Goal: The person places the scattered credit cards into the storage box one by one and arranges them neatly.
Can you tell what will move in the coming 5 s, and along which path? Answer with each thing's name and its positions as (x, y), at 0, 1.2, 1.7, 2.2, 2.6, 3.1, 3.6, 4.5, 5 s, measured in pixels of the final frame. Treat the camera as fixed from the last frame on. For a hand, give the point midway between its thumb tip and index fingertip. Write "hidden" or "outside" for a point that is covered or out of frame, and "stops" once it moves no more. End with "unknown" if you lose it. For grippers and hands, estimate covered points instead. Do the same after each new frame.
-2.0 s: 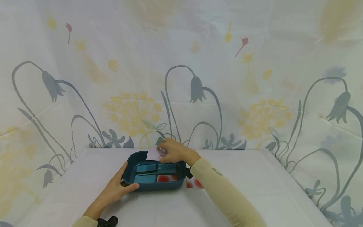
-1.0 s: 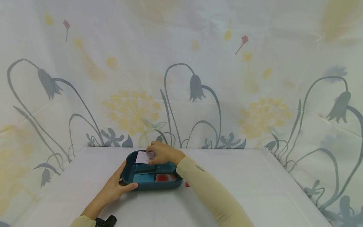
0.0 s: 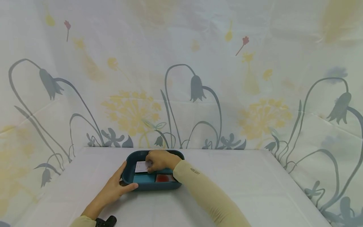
right hand: (149, 167) (149, 168) (149, 168) (149, 165) (152, 161) (163, 159) (176, 160) (195, 168) (199, 175)

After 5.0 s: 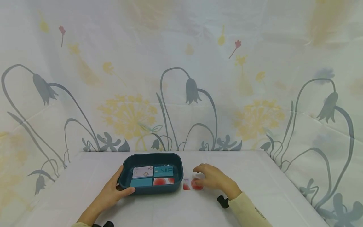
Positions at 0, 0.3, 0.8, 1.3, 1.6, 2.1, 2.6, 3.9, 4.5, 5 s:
right hand: (196, 176) (196, 181) (197, 183) (198, 184) (199, 185) (200, 185) (199, 184) (197, 187) stops

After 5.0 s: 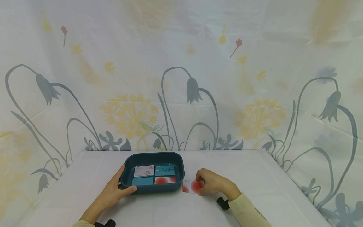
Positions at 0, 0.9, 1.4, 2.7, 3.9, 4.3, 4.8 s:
white card with red circles: (193, 186) (196, 183) (198, 180) (191, 161) (168, 163) (164, 166) (164, 169)
right hand: (199, 186) (200, 184) (203, 181) (195, 163) (171, 164) (168, 166) (168, 169)

